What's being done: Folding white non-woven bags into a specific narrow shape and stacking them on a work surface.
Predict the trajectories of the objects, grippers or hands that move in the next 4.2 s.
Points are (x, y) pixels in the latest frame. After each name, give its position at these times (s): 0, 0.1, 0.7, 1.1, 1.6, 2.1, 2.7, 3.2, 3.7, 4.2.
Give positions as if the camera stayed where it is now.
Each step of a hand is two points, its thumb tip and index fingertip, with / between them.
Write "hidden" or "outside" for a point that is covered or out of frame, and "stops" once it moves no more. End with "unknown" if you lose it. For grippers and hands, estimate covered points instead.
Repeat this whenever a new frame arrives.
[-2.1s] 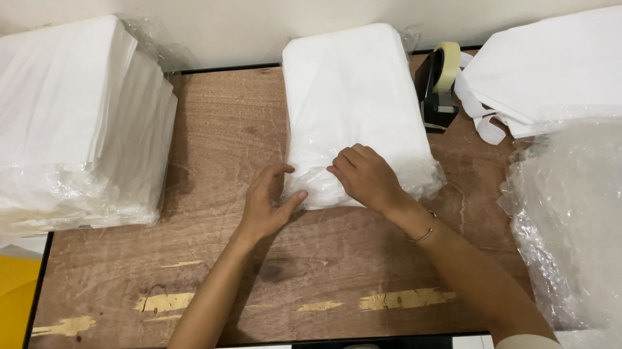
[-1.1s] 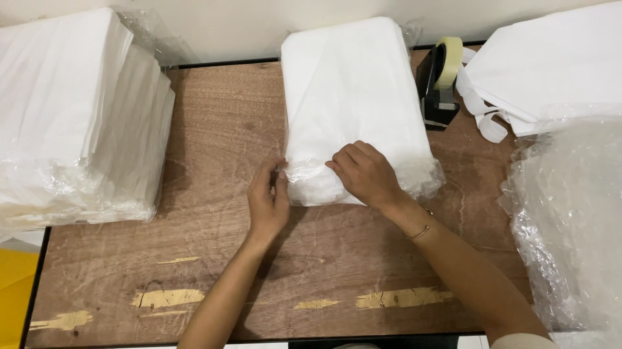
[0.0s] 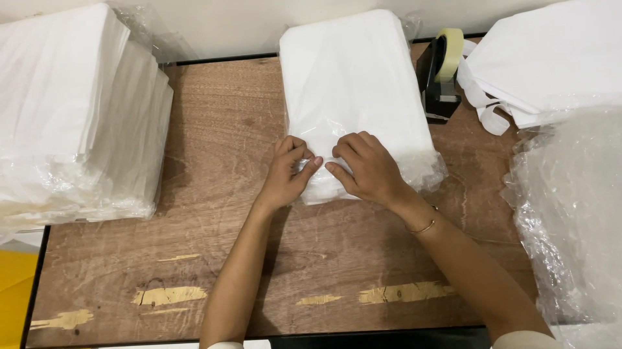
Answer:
black tape dispenser with tape roll: (440, 78) (440, 78) (440, 78) (440, 78) (440, 78) (440, 78) (442, 76) (456, 79) stops
left hand: (322, 160)/(314, 164) (322, 159)/(314, 165) (323, 155)/(313, 165) (321, 156)/(312, 165) (320, 155)/(310, 167) (316, 159)/(305, 170) (310, 160)/(299, 173) stops
right hand: (327, 160)/(335, 157) (330, 160)/(333, 158) (332, 155)/(334, 155) (358, 142)/(362, 137) (456, 88)/(462, 89) (453, 86)/(450, 90) (461, 87)/(454, 96) (460, 99)/(452, 103) (449, 92)/(449, 99) (425, 99)/(459, 99)

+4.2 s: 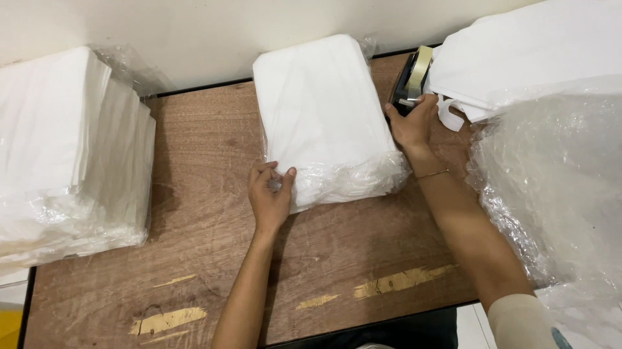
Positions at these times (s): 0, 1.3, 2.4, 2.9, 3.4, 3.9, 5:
right hand: (389, 105)/(418, 102) (422, 99)/(420, 105) (425, 105)/(428, 115) (414, 109)/(426, 112) (416, 108)/(415, 112) (411, 109)/(410, 112) (327, 198)/(319, 183)

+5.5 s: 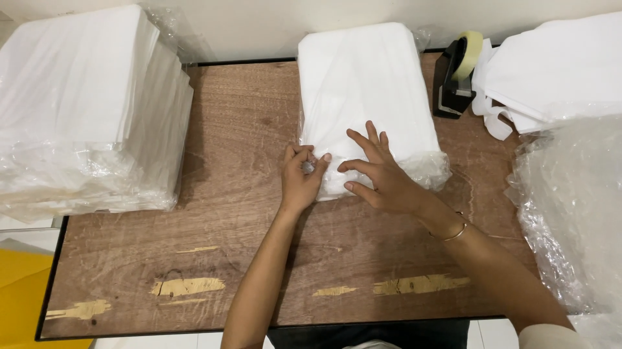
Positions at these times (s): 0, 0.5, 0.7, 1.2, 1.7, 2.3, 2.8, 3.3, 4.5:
left hand: (330, 157)/(316, 169) (329, 155)/(315, 168) (330, 156)/(315, 168) (329, 155)/(316, 168) (330, 155)/(316, 168) (330, 154)/(317, 170) (332, 154)/(317, 166) (358, 169)/(351, 148) (375, 164)/(360, 138)
right hand: (345, 185)/(340, 172) (344, 187)/(339, 178) (344, 180)/(339, 169) (341, 170)/(342, 163) (342, 171)/(344, 153) (341, 147)/(342, 147) (341, 141)/(342, 141) (344, 141)/(350, 124) (375, 168)/(381, 137)

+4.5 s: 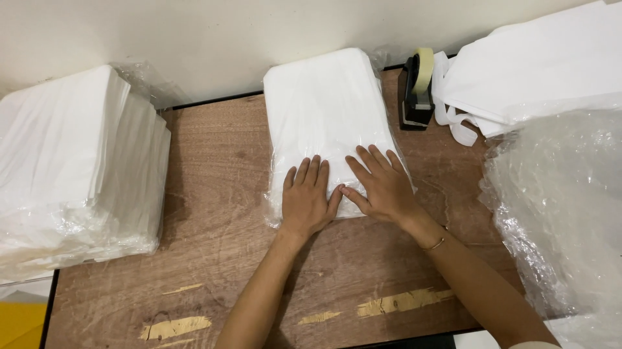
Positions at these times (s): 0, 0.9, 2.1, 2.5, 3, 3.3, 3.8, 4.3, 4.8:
plastic-wrapped bundle of white bags: (332, 134) (332, 137) (338, 139) (337, 141) (338, 141) (339, 141) (339, 145) stops
left hand: (342, 187)/(326, 163) (267, 102)/(256, 106) (285, 94)/(274, 97) (281, 88)/(270, 90) (266, 89)/(256, 96) (268, 97)/(266, 99) (332, 130)/(317, 103) (332, 129)/(318, 108) (330, 126)/(311, 101)
right hand: (343, 190)/(347, 159) (382, 74)/(392, 76) (384, 88)/(375, 80) (382, 58)/(360, 64) (379, 73)/(390, 69) (378, 82)/(357, 74) (333, 138)/(334, 104) (332, 140)/(334, 113) (340, 137)/(341, 112)

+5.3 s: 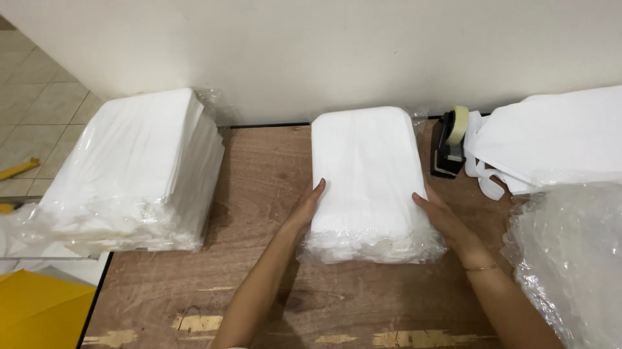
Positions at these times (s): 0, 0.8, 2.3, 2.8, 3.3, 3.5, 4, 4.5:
plastic-wrapped bundle of white bags: (367, 184) (324, 214) (260, 191) (267, 206) (260, 223) (242, 199) (137, 274) (169, 348)
left hand: (327, 174)/(315, 177) (285, 218)/(273, 205) (252, 240)/(211, 227) (214, 232)/(210, 231) (208, 253)/(204, 227) (184, 251)/(161, 219) outside/(101, 346) outside
right hand: (408, 187)/(416, 172) (362, 227)/(373, 199) (294, 200)/(311, 179) (310, 212)/(325, 193) (302, 232)/(315, 197) (290, 223)/(309, 177) (228, 257)/(197, 208) (195, 292)/(171, 268)

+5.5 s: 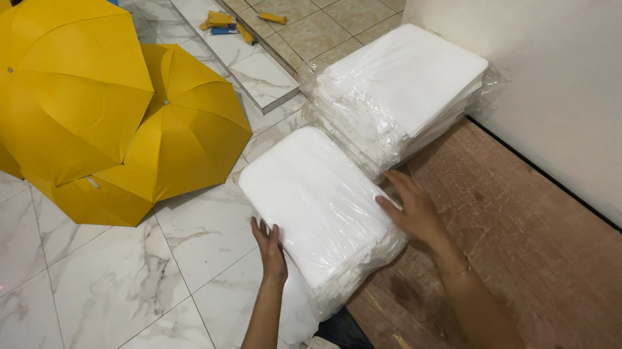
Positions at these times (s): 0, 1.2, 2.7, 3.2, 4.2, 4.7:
plastic-wrapped bundle of white bags: (319, 213) (316, 207) (319, 211) (318, 210) (335, 209) (335, 209)
left hand: (276, 221)/(250, 218) (288, 195)/(251, 176) (328, 181)/(313, 156) (328, 180)/(313, 154) (402, 186)/(382, 163) (432, 164)/(408, 157)
right hand: (379, 201)/(384, 174) (340, 238)/(342, 210) (326, 246)/(326, 215) (327, 244)/(330, 214) (524, 333)/(542, 306) outside

